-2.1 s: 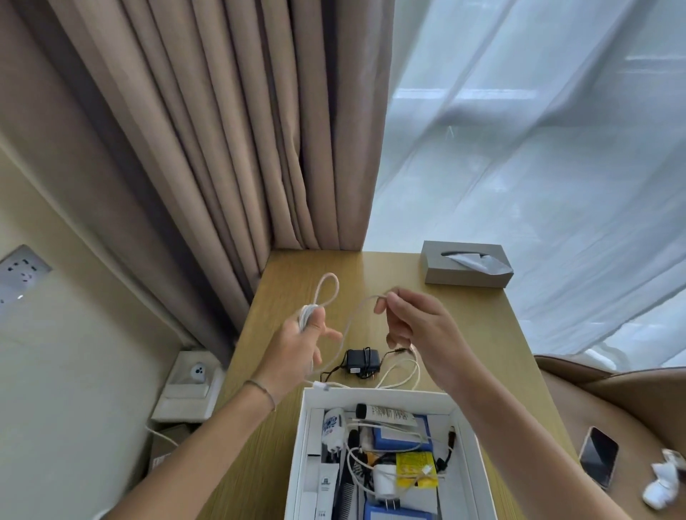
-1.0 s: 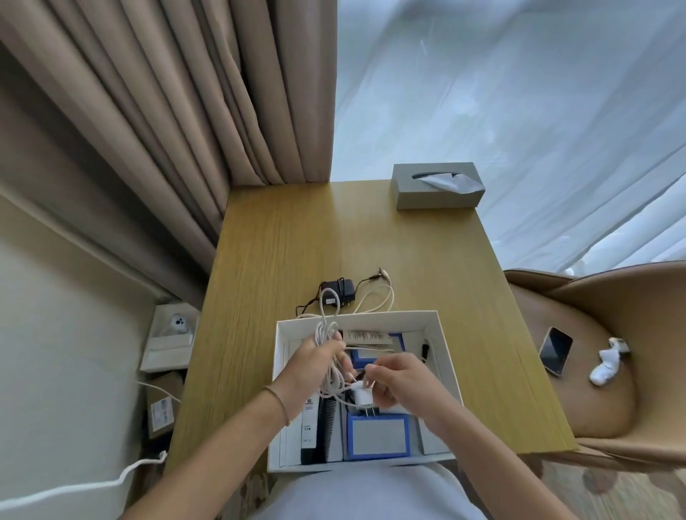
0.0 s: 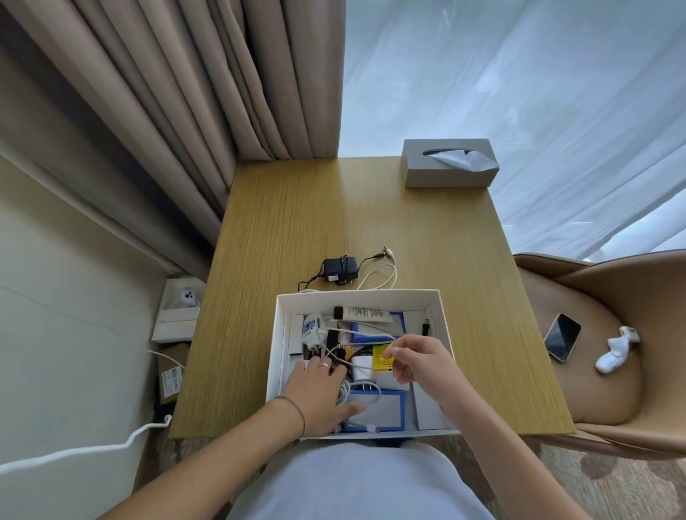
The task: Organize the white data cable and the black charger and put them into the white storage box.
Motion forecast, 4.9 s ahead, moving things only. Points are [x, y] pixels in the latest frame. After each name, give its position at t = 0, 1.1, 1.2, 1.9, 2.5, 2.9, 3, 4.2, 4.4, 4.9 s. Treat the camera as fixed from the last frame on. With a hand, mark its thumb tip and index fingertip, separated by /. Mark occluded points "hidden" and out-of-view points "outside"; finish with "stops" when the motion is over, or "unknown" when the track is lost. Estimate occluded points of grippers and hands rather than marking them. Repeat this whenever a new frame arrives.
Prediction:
white data cable: [348, 388] [326, 368] stops
off-white data cable: [379, 274] [373, 276] [373, 275] [370, 234] [331, 173] [272, 183] [263, 202] [305, 234] [314, 265] [332, 294]
black charger: [340, 269] [352, 260] [354, 261] [338, 268] stops
left hand: [362, 402]/[339, 373] [353, 250]/[354, 266] [353, 249]/[356, 262] [393, 238]/[386, 197] [335, 104]/[347, 133] [231, 61]/[249, 96] [228, 85]/[248, 116] [291, 193]/[308, 218] [304, 221]/[313, 231] [346, 280]/[348, 275]
right hand: [394, 351]/[384, 362] [392, 263]/[391, 269] [390, 260]/[388, 265] [359, 214]/[355, 200] [317, 203]/[308, 216] [342, 245]/[347, 259] [354, 238]/[356, 254] [344, 265]/[331, 270] [351, 290]/[336, 291] [344, 314]/[317, 307]

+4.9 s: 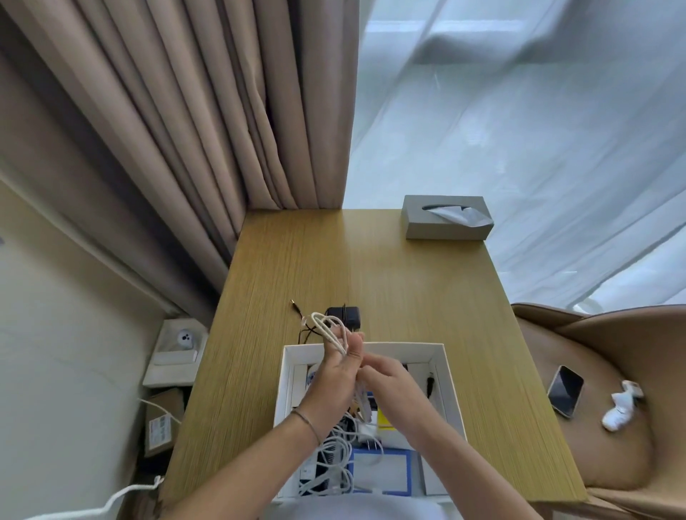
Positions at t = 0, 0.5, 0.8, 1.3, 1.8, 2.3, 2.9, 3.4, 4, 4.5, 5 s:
off-white data cable: [341, 348] [351, 393] [356, 395] [352, 429] [354, 440] [364, 446] stops
black charger: [343, 317] [343, 317] [343, 317] [343, 317] [343, 317] [343, 317] [352, 318] [351, 303] [332, 227] [291, 231] [307, 260]
left hand: [356, 336]/[355, 328] [360, 364]/[368, 363] [361, 384]/[370, 391] [310, 397]/[325, 398] [330, 383]/[345, 386] [334, 313]/[345, 314] [336, 325]/[357, 300] [357, 319]/[360, 292] [339, 236]/[329, 207] [308, 241]/[281, 210] [322, 264]/[309, 240]
right hand: [354, 369]/[327, 363] [347, 415]/[337, 398] [355, 415]/[352, 423] [397, 433]/[399, 440] [369, 453]/[398, 450] [381, 313]/[374, 315] [384, 307]/[376, 309] [395, 301]/[387, 301] [370, 261]/[343, 267] [362, 292]/[358, 310] [370, 288]/[366, 315]

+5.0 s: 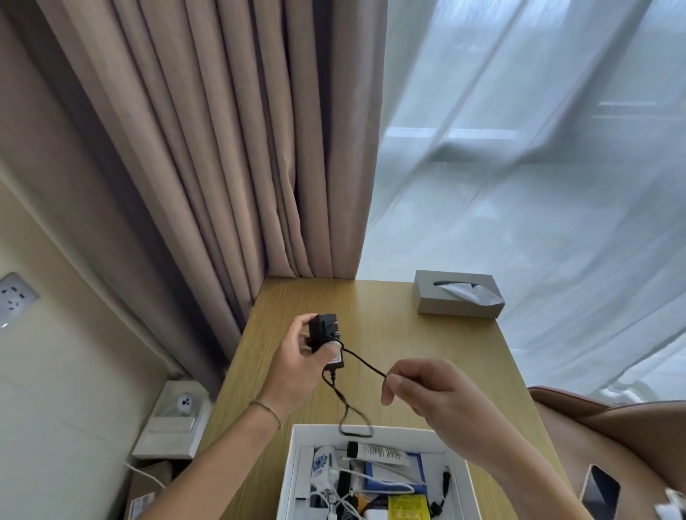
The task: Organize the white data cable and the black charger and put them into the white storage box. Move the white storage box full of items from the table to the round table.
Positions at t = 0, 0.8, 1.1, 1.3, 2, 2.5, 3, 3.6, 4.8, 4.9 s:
black charger: [327, 341] [366, 411] [360, 405] [357, 407] [396, 473] [372, 506] [376, 493] [379, 489] outside outside
white storage box: [377, 478] [377, 478] [377, 478] [377, 478] [377, 478] [377, 478] [377, 478] outside outside outside
left hand: [340, 344]/[328, 319] [369, 437]/[365, 363] [372, 428]/[355, 376] [370, 427]/[357, 386] [314, 432]/[318, 416] [287, 474]/[292, 453] [287, 487]/[280, 493] [285, 500]/outside [309, 463]/[281, 480] [319, 472]/[290, 488]
right hand: [387, 375]/[383, 404] [382, 376]/[388, 395] [383, 419]/[378, 436] [376, 434]/[366, 432] [415, 439]/[414, 471] [371, 465]/[388, 486] [413, 462]/[426, 492] [466, 505]/outside outside outside

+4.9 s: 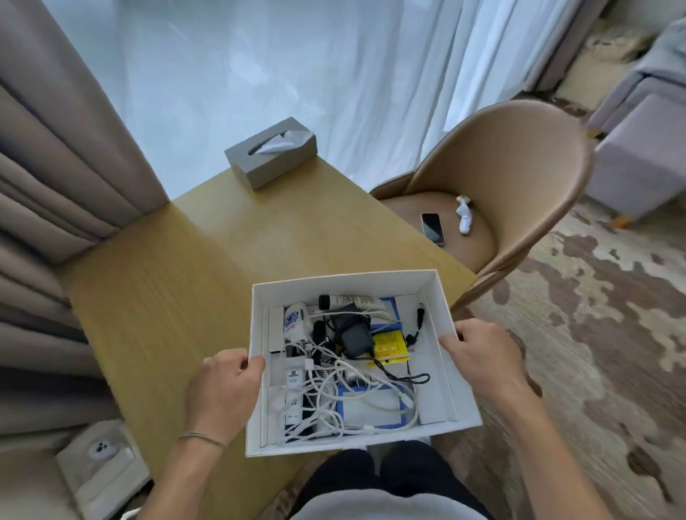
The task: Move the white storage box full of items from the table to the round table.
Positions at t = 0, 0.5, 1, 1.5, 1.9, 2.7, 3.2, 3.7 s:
white data cable: [318, 407] [459, 471] outside outside hidden hidden hidden hidden
off-white data cable: [362, 393] [535, 505] outside hidden hidden hidden hidden hidden
black charger: [353, 331] [513, 404] outside outside hidden hidden hidden hidden
white storage box: [359, 362] [510, 439] outside outside hidden hidden hidden hidden
left hand: [257, 358]/[241, 387] [400, 366]/[384, 396] outside outside outside unknown
right hand: [448, 336]/[468, 357] [624, 472]/[650, 516] outside unknown

